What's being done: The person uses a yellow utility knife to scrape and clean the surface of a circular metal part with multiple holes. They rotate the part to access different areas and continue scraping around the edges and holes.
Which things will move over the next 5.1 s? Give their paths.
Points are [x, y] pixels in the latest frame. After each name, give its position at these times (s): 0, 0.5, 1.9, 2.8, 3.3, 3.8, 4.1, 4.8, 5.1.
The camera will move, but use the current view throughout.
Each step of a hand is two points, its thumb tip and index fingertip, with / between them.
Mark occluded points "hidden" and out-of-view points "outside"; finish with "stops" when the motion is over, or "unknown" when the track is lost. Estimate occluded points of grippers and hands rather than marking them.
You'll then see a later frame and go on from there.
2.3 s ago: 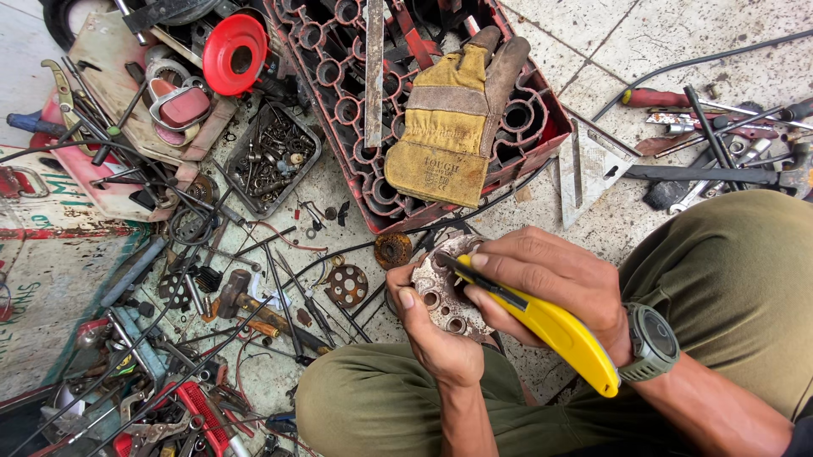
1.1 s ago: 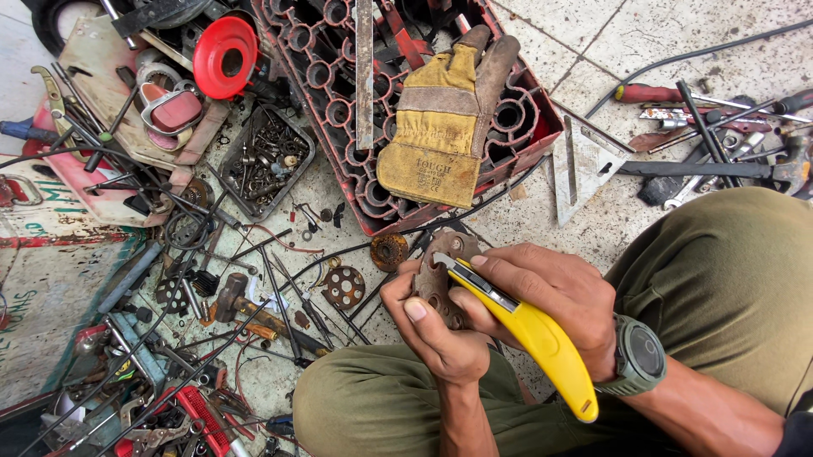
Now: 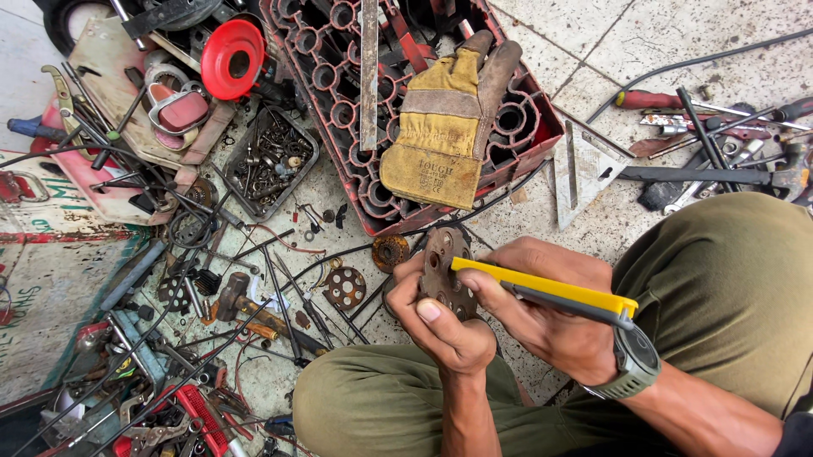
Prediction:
yellow utility knife: [546, 289] [551, 277] [539, 302] [526, 309] [528, 311] [524, 311] [522, 326] [540, 307] [551, 307]
round metal hub with holes: [447, 275] [445, 275] [442, 274] [439, 280] [442, 281] [442, 289] [443, 295] [447, 287] [451, 283]
left hand: [426, 309]/[434, 283] [426, 308]/[431, 282] [420, 303]/[430, 282] [407, 303]/[422, 284] [400, 302]/[421, 284] [391, 297]/[419, 273] [393, 296]/[427, 276] [401, 298]/[428, 282] [412, 296]/[434, 280]
right hand: [473, 288]/[478, 280] [474, 271]/[478, 273] [468, 291]/[464, 263] [462, 296]/[447, 265] [465, 299]/[447, 267] [463, 308]/[446, 271] [493, 316]/[445, 296] [471, 297]/[462, 260] [479, 298]/[474, 266]

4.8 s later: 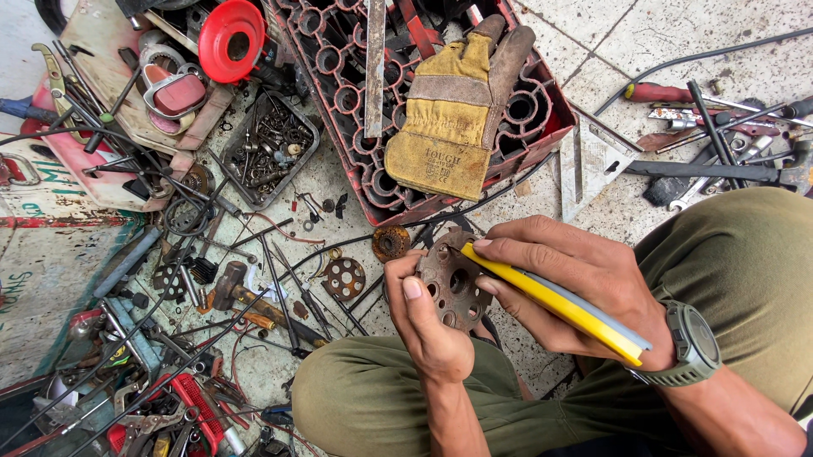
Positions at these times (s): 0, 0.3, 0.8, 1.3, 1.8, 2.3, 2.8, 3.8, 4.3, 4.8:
yellow utility knife: [559, 302] [570, 302] [655, 229] [641, 228] [566, 265] [545, 298] [536, 315] [535, 316] [531, 322] [536, 322]
round metal hub with holes: [456, 279] [460, 276] [463, 283] [469, 295] [449, 263] [454, 270] [456, 270] [461, 263] [467, 259] [469, 260]
left hand: [410, 290]/[436, 274] [421, 289]/[442, 272] [398, 289]/[424, 267] [395, 296]/[426, 272] [375, 264]/[417, 224] [403, 275]/[431, 243] [405, 272]/[432, 250] [410, 272]/[434, 255] [418, 277]/[437, 258] [419, 278]/[439, 260]
right hand: [486, 290]/[478, 252] [494, 292]/[490, 259] [574, 211]/[581, 187] [566, 215]/[572, 185] [495, 262]/[490, 234] [473, 299]/[465, 267] [469, 302]/[461, 272] [468, 300]/[469, 272] [467, 305]/[467, 274] [472, 305]/[472, 277]

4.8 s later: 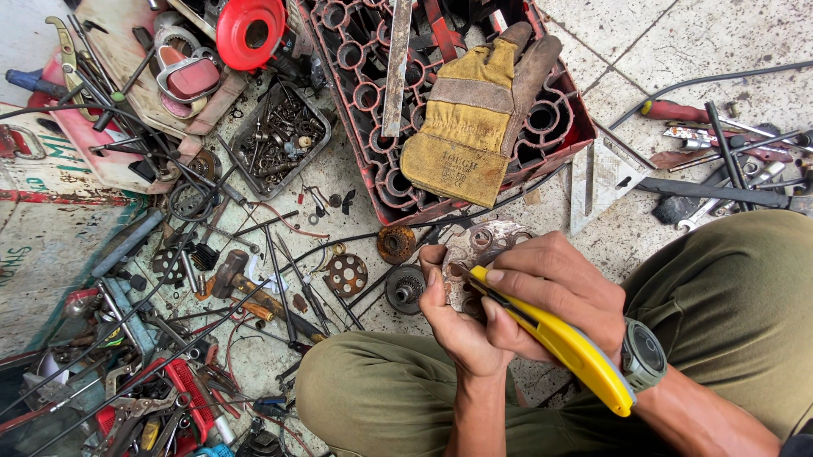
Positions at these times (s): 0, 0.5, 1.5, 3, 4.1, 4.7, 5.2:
yellow utility knife: [556, 336] [554, 346] [563, 343] [589, 336] [594, 327] [609, 313] [605, 310]
round metal hub with holes: [483, 267] [482, 270] [485, 272] [490, 295] [488, 301] [485, 293] [477, 304]
left hand: [431, 281]/[452, 264] [427, 283]/[441, 261] [428, 284]/[448, 265] [428, 277]/[473, 257] [424, 276]/[464, 260] [423, 282]/[464, 245] [420, 278]/[460, 250]
right hand: [492, 314]/[492, 286] [488, 329]/[486, 297] [498, 319]/[494, 292] [510, 315]/[509, 285] [517, 315]/[510, 284] [530, 299]/[526, 271] [527, 312]/[516, 279]

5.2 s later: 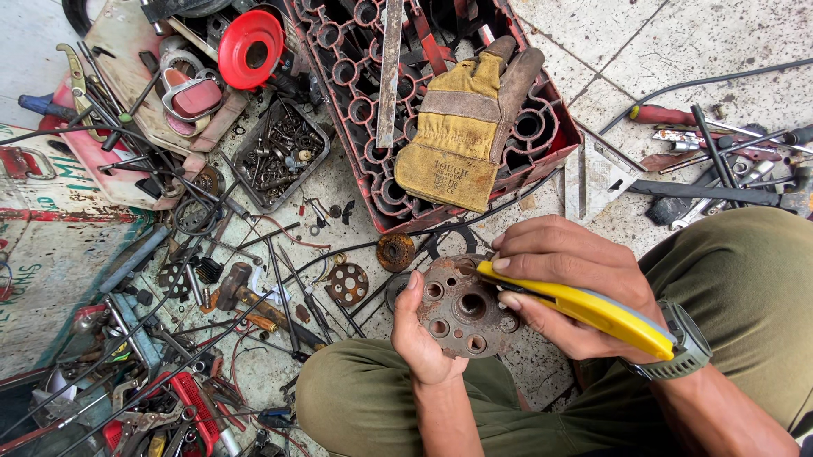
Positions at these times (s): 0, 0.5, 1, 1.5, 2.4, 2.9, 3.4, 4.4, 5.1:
yellow utility knife: [578, 303] [579, 293] [587, 289] [583, 286] [583, 288] [579, 294] [573, 306] [571, 316] [562, 322]

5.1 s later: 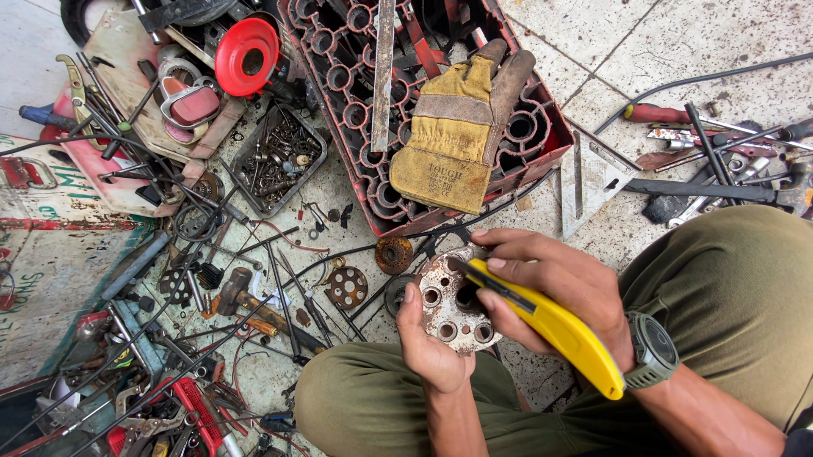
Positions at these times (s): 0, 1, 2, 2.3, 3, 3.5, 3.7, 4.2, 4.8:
yellow utility knife: [551, 322] [583, 310] [537, 321] stops
left hand: [408, 295]/[445, 256] [406, 308]/[444, 272] [412, 293]/[448, 252] [415, 295]/[448, 257] stops
right hand: [486, 305]/[491, 277] [521, 292]/[530, 262] [473, 310]/[475, 286] [475, 310]/[473, 283] [469, 310]/[471, 282] [472, 307]/[474, 276] [469, 309]/[474, 281] [470, 311]/[469, 279] [473, 311]/[478, 282]

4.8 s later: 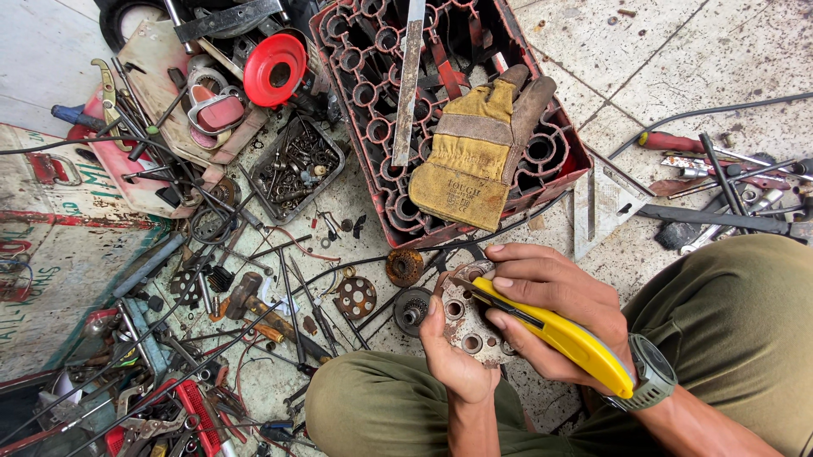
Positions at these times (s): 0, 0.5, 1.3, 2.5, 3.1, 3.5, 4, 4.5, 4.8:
yellow utility knife: [558, 333] [563, 334] [560, 341] [564, 339] [557, 347] [622, 295] [630, 298] [619, 300] [621, 294]
round metal hub with holes: [480, 314] [479, 314] [478, 316] [480, 316] [479, 315] [495, 310] [499, 318] [487, 322] [475, 305]
left hand: [433, 310]/[465, 274] [429, 311]/[455, 274] [425, 314]/[448, 280] [429, 316]/[450, 279] [429, 312]/[455, 274] [411, 311]/[466, 270] [412, 317]/[467, 277] [407, 315]/[459, 286] [408, 307]/[437, 264]
right hand: [494, 324]/[500, 296] [502, 321]/[508, 297] [500, 325]/[506, 302] [507, 321]/[513, 300] [498, 333]/[506, 313] [570, 270]/[584, 257] [578, 273]/[589, 255] [566, 279]/[574, 254] [571, 274]/[580, 250]

